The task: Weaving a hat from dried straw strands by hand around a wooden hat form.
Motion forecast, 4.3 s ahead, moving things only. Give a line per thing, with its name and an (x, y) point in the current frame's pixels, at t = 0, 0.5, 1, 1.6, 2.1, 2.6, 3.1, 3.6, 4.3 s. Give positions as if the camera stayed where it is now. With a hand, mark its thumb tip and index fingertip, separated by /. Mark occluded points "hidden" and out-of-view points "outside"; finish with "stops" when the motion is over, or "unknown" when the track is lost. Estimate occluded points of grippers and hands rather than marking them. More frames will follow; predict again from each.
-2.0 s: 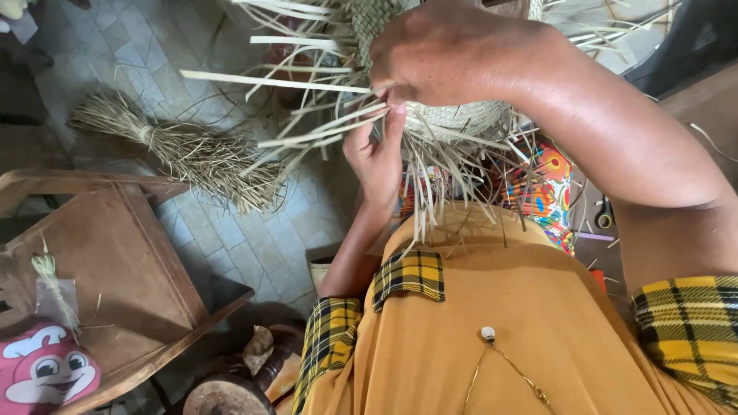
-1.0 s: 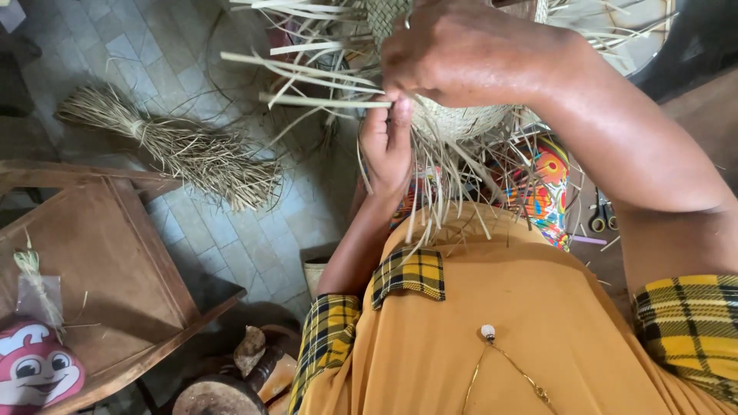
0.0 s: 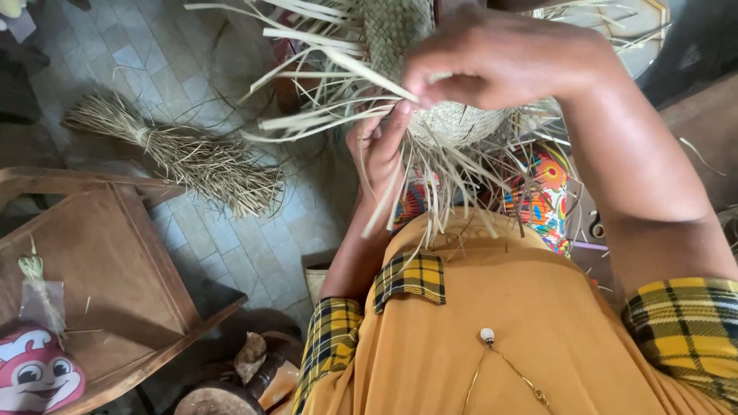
wooden hat form with handle: (484, 5) (480, 31) (478, 31) (475, 33) (475, 32) (479, 30) (475, 20) stops
left hand: (405, 108)/(405, 96) (348, 103)/(349, 98) (348, 224)/(371, 219) (377, 126)/(383, 116) (427, 121)/(420, 114) (410, 125)/(394, 103) (405, 111)/(390, 102) (400, 110)/(402, 111) (398, 116)/(383, 100)
right hand: (417, 103)/(422, 103) (427, 146)/(419, 157) (436, 140)/(434, 149) (426, 147)/(432, 151) (426, 150)/(432, 155) (429, 145)/(428, 152) (412, 121)/(417, 109) (401, 98)/(395, 94) (407, 90)/(391, 93)

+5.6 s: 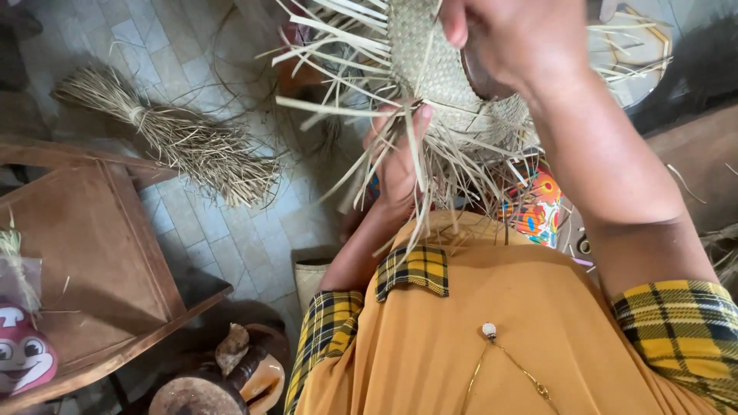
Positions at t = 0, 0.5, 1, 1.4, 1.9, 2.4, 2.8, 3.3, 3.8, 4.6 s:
woven straw hat: (455, 81) (460, 65) (464, 63) (464, 66) (470, 67) (464, 73) (462, 76) stops
wooden hat form with handle: (490, 63) (506, 25) (509, 26) (511, 24) (512, 38) (506, 40) (503, 41) (508, 47) (508, 46) (498, 19)
left hand: (425, 110)/(419, 104) (404, 123)/(406, 102) (418, 116)/(416, 109) (426, 108)/(425, 103) (420, 124)/(410, 119) (396, 99)/(390, 107) (305, 119)/(324, 114) (383, 129)/(403, 115) (400, 117)/(403, 118) (405, 131)/(402, 131)
right hand: (446, 48)/(449, 45) (437, 95)/(424, 101) (426, 109)/(428, 97) (421, 77)/(431, 71) (417, 146)/(415, 149) (396, 190)/(383, 191) (402, 207)/(388, 206) (383, 186)/(382, 193) (380, 188)/(380, 189) (411, 104)/(368, 74)

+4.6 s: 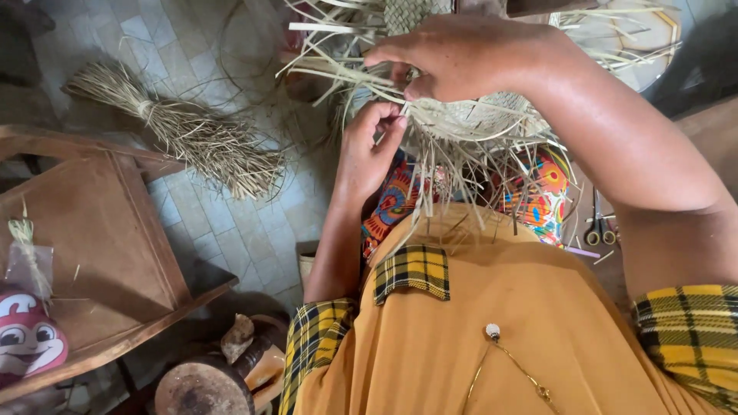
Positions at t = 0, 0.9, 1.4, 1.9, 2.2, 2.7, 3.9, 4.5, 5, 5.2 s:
wooden hat form with handle: (496, 7) (496, 37) (502, 11) (504, 19) (501, 14) (498, 21) (504, 20) (500, 18) (503, 15) (503, 6)
left hand: (404, 121)/(401, 122) (397, 136)/(397, 126) (409, 112)/(408, 107) (409, 117)/(414, 115) (409, 113)/(412, 106) (409, 116)/(412, 113) (407, 118)/(414, 105) (396, 122)/(408, 103) (413, 111)/(412, 116) (411, 102)/(420, 105)
right hand: (409, 94)/(367, 64) (414, 88)/(382, 82) (383, 71)/(353, 71) unknown

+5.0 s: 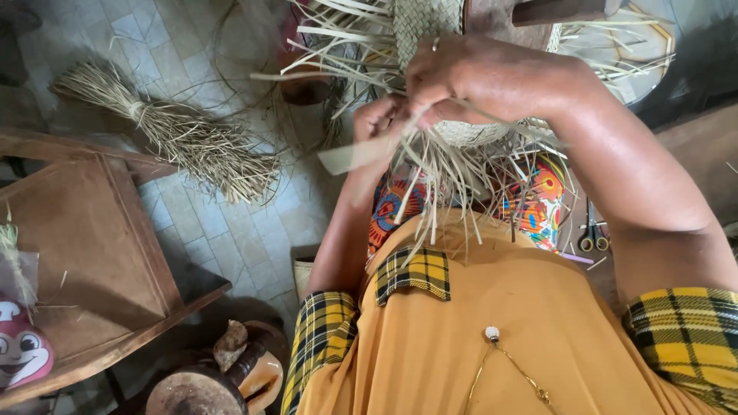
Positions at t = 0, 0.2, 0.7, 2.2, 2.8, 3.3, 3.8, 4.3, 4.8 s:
wooden hat form with handle: (507, 21) (508, 12) (510, 16) (504, 13) (507, 14) (515, 18) (518, 18) (524, 7) (505, 34)
left hand: (414, 116)/(413, 120) (414, 107)/(422, 110) (414, 105)/(414, 105) (408, 97)/(409, 108) (410, 99)/(414, 99) (414, 98)/(416, 88) (419, 98)/(412, 116) (410, 92)/(415, 97) (420, 95)/(415, 93)
right hand: (416, 121)/(417, 120) (420, 105)/(420, 106) (399, 100)/(403, 86) (419, 94)/(404, 101) (420, 96)/(426, 97) (401, 85)/(411, 77) (405, 86)/(408, 81) (425, 68)/(420, 80) (407, 57)/(398, 58)

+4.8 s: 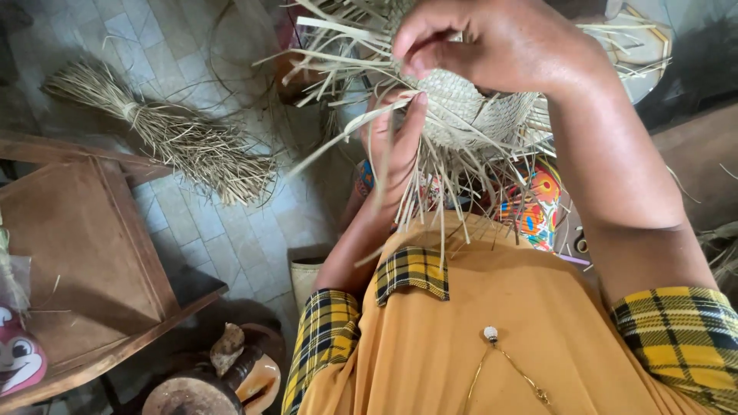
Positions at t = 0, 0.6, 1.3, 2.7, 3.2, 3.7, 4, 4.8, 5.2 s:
woven straw hat: (461, 78) (466, 71) (462, 71) (460, 69) (459, 67) (464, 71) (466, 73) (484, 56) (484, 56)
wooden hat form with handle: (507, 40) (508, 39) (506, 40) (509, 15) (503, 11) (507, 24) (509, 26) (520, 30) (520, 30)
left hand: (421, 100)/(416, 97) (411, 101)/(418, 102) (315, 189)/(324, 179) (412, 99)/(412, 101) (395, 121)/(395, 114) (380, 112)/(383, 106) (312, 155)/(315, 153) (471, 127)/(478, 111) (493, 117)/(501, 106)
right hand: (409, 62)/(400, 64) (407, 138)/(409, 148) (383, 184)/(379, 186) (399, 80)/(396, 82) (413, 89)/(412, 97) (425, 85)/(422, 91) (416, 84)/(415, 91) (491, 112)/(495, 114) (536, 97)/(543, 103)

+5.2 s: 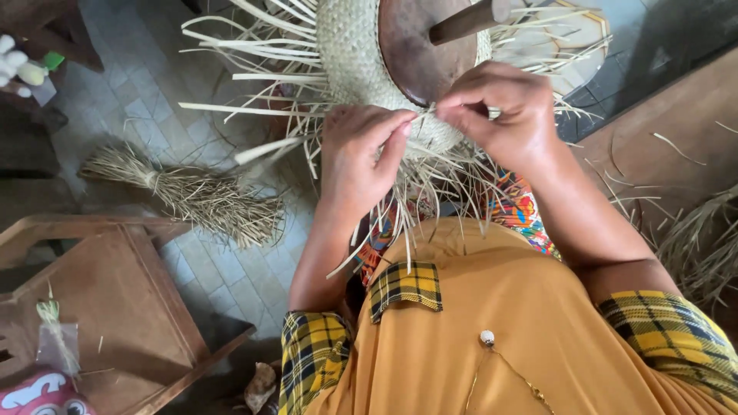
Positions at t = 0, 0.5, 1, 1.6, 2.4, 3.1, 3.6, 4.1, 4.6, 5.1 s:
woven straw hat: (398, 75) (398, 75) (398, 75) (398, 75) (393, 86) (388, 92) (397, 93) (398, 92) (392, 91) (388, 95)
left hand: (407, 126)/(412, 116) (450, 121)/(457, 119) (439, 128)/(443, 127) (327, 138)/(335, 119) (338, 132)/(340, 132) (274, 204)/(291, 198) (360, 131)/(356, 125) (356, 136)/(353, 126) (348, 130)/(351, 128) (355, 134)/(355, 129)
right hand: (436, 102)/(443, 106) (467, 119)/(465, 111) (472, 118)/(468, 118) (411, 206)/(398, 215) (350, 124)/(346, 121) (340, 132)/(343, 123) (343, 248)/(331, 240) (341, 239)/(335, 238) (341, 108)/(337, 113) (304, 98)/(294, 92)

